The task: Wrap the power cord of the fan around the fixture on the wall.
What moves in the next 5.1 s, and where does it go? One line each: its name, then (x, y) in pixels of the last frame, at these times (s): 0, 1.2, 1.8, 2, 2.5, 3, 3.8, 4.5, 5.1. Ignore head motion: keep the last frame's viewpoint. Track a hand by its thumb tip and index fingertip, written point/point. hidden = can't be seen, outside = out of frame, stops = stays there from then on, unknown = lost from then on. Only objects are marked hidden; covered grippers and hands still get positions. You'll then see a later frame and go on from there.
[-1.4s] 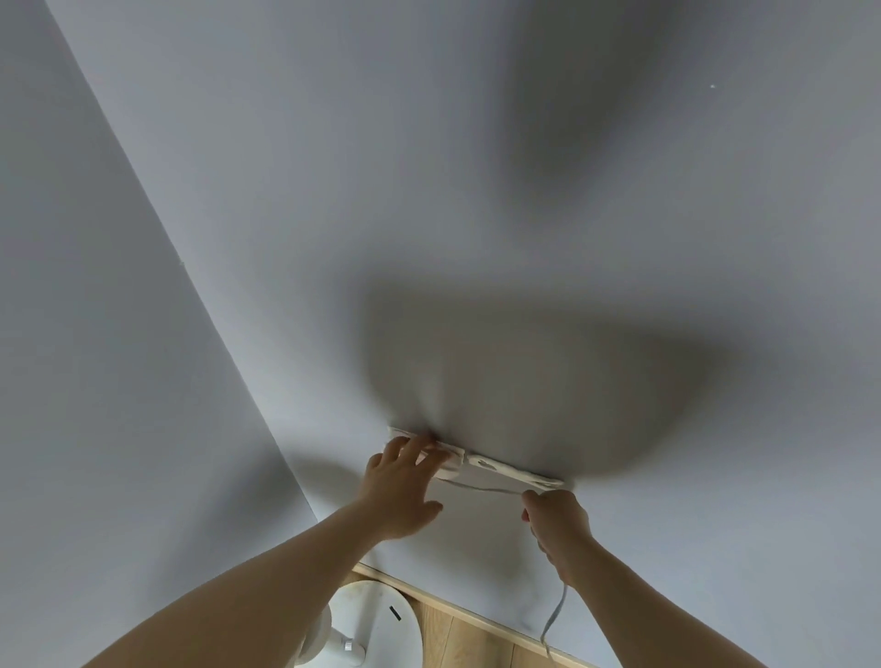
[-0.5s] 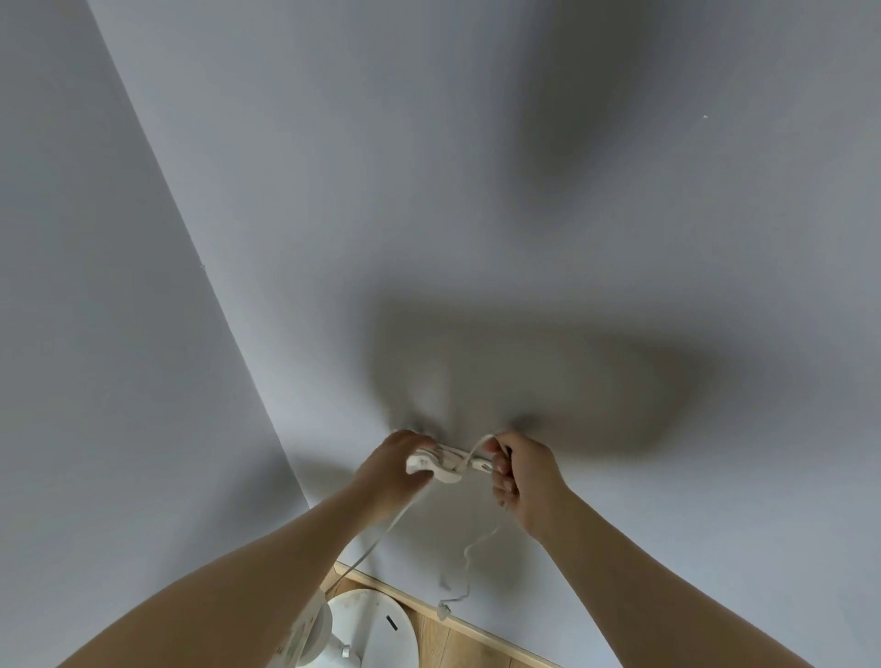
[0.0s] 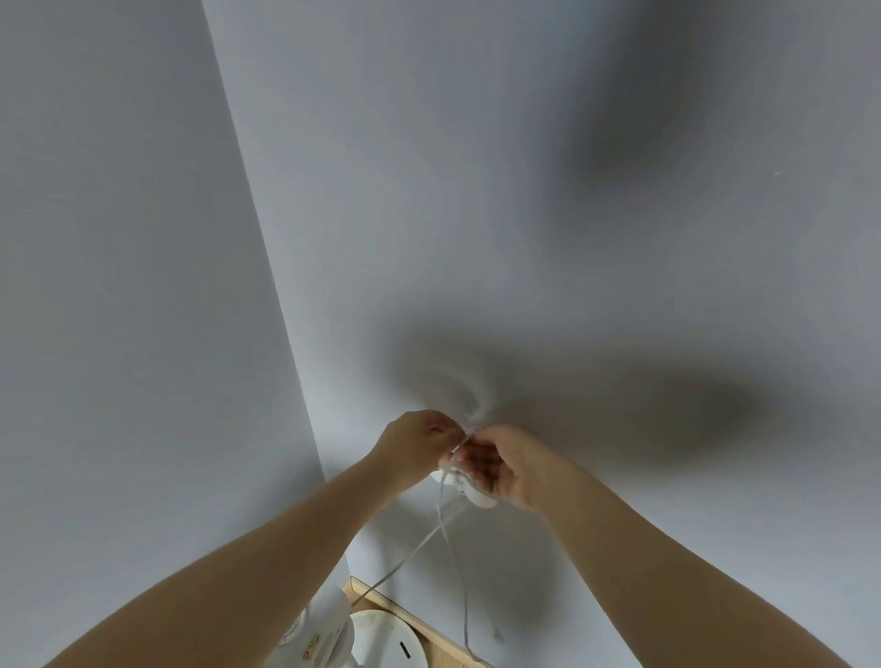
white fan power cord with plug: (452, 457) (449, 472) (472, 482) (475, 485) (476, 481) (470, 479) (491, 504) (493, 483) (487, 477)
left hand: (455, 432)/(462, 432) (426, 441)/(426, 482) (443, 453)/(471, 502) (447, 458)/(473, 495) (443, 456)/(483, 490) (444, 455)/(478, 490) (442, 451)/(469, 492) (436, 466)/(432, 485) (423, 437)/(428, 449)
right hand: (469, 439)/(459, 450) (510, 502)/(501, 507) (511, 504)/(504, 508) (507, 509)/(506, 509) (497, 510)/(496, 506) (484, 517)/(495, 507) (512, 520)/(517, 549) (556, 492)/(561, 512) (516, 460)/(522, 470)

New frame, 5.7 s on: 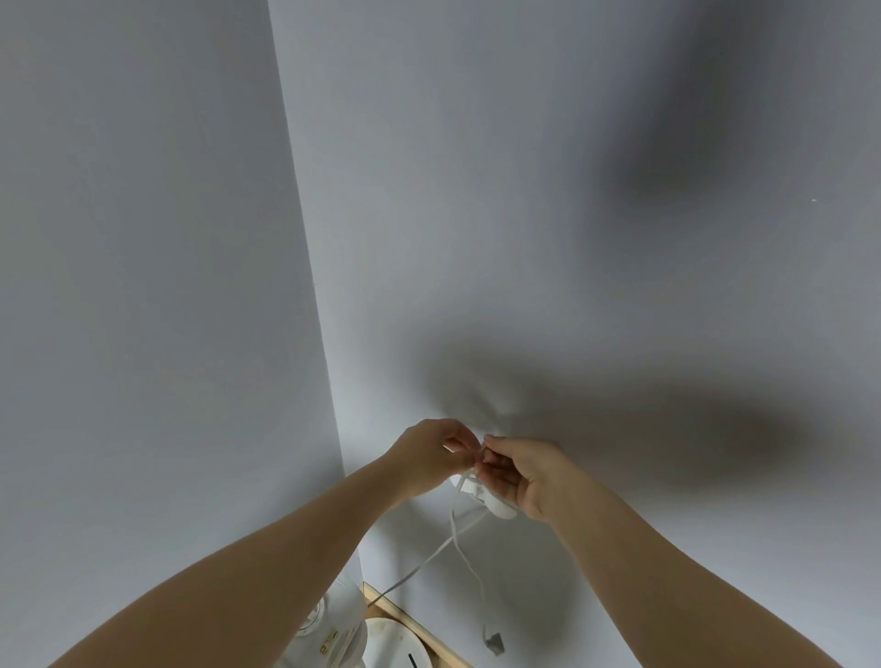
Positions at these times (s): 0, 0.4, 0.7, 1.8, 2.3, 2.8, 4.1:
white fan power cord with plug: (461, 482) (465, 443) (469, 457) (473, 485) (480, 488) (486, 496) (511, 499)
left hand: (476, 455)/(482, 453) (423, 404)/(433, 403) (393, 425)/(418, 420) (443, 460)/(440, 520) (463, 467)/(480, 511) (463, 465)/(483, 497) (478, 526)/(488, 475)
right hand: (478, 445)/(483, 456) (491, 460)/(481, 464) (512, 488)/(503, 491) (529, 537)/(520, 541) (521, 542)/(509, 543) (501, 545)/(502, 572) (554, 505)/(548, 510)

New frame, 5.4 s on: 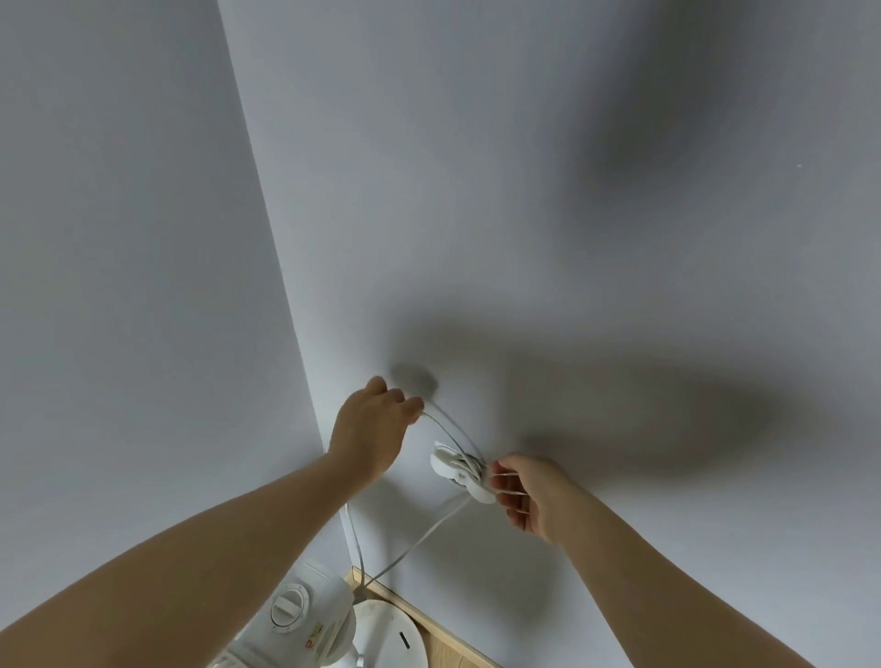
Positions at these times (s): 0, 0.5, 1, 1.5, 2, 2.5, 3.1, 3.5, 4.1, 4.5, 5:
white fan power cord with plug: (461, 453) (460, 462) (469, 463) (463, 464) (468, 470) (471, 472) (474, 473) (470, 472) (486, 486) (469, 466) (465, 459)
left hand: (381, 437)/(408, 426) (431, 477)/(409, 445) (460, 453)/(454, 428) (433, 446)/(432, 442) (463, 454)/(432, 444) (462, 461)/(434, 465) (462, 460)/(466, 478) (447, 460)/(455, 482) (440, 501)/(491, 479) (434, 449)/(457, 447) (462, 456)/(463, 443)
right hand: (496, 470)/(489, 473) (515, 492)/(508, 498) (515, 495)/(506, 498) (524, 502)/(514, 507) (520, 497)/(509, 502) (515, 502)/(507, 506) (482, 514)/(475, 500) (521, 526)/(528, 554) (553, 501)/(548, 521) (497, 469)/(498, 472) (471, 462)/(471, 462)

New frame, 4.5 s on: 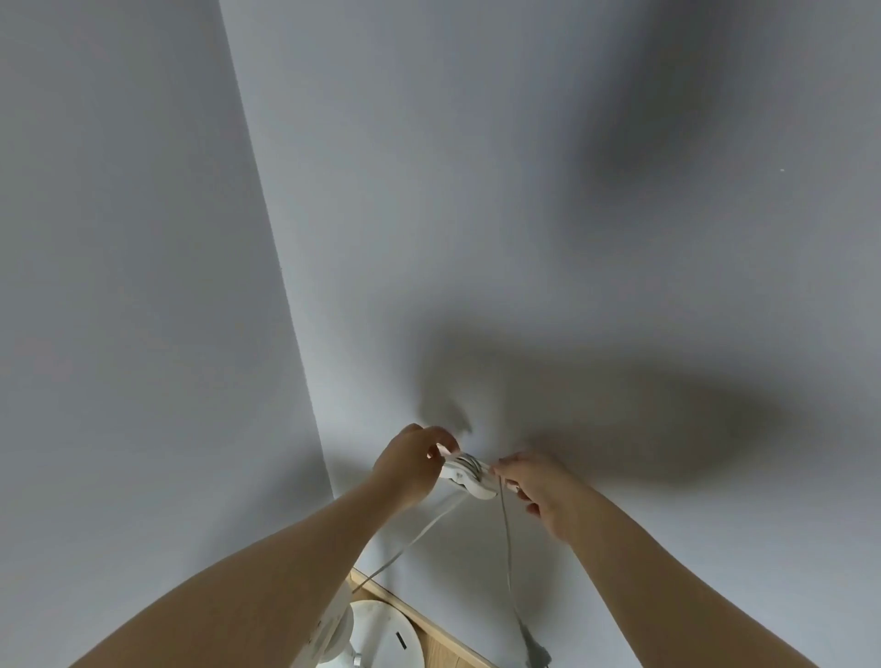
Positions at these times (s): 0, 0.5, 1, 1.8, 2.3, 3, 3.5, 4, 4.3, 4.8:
white fan power cord with plug: (468, 466) (465, 459) (468, 463) (464, 466) (462, 467) (461, 473) (462, 472) (466, 472) (468, 472) (482, 485)
left hand: (434, 449)/(457, 447) (462, 456)/(463, 443) (410, 444)/(431, 432) (429, 435)/(423, 432) (429, 434)/(422, 433) (412, 475)/(409, 481) (460, 503)/(466, 512) (444, 499)/(451, 489) (440, 448)/(449, 439) (459, 499)/(486, 471)
right hand: (496, 469)/(498, 471) (470, 462)/(471, 462) (500, 469)/(491, 467) (519, 506)/(497, 494) (506, 518)/(483, 491) (497, 521)/(488, 528) (465, 542)/(456, 520) (474, 495)/(477, 532) (498, 507)/(511, 545) (522, 509)/(530, 528)

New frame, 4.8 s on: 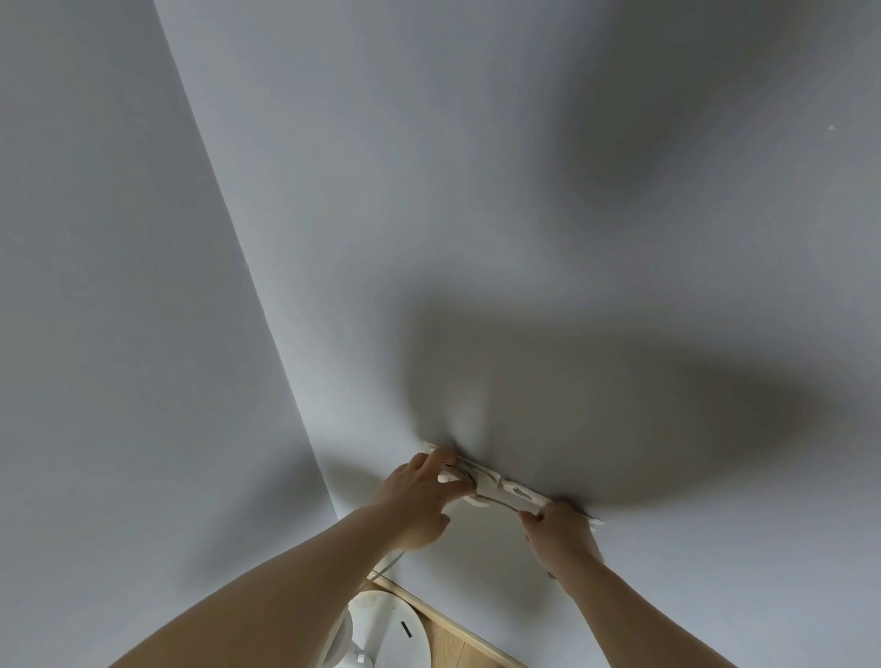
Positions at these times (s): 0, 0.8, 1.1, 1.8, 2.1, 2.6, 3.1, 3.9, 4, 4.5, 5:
white fan power cord with plug: (478, 485) (451, 483) (440, 470) (448, 463) (453, 474) (457, 473) (460, 470) (465, 474) (463, 475) (469, 476) (460, 472)
left hand: (452, 506)/(481, 473) (452, 450)/(452, 447) (438, 459)/(444, 457) (401, 434)/(395, 438) (417, 478)/(416, 490) (442, 506)/(450, 506) (463, 499)/(472, 494) (469, 513)/(489, 471) (463, 522)/(486, 476) (458, 530)/(474, 463) (414, 518)/(452, 458)
right hand: (521, 510)/(530, 529) (458, 466)/(455, 472) (448, 462)/(444, 466) (501, 491)/(495, 503) (502, 501)/(497, 507) (500, 503)/(498, 511) (497, 519)/(491, 502) (502, 509)/(501, 503) (500, 507)/(500, 503) (486, 475)/(498, 484) (507, 505)/(502, 478)

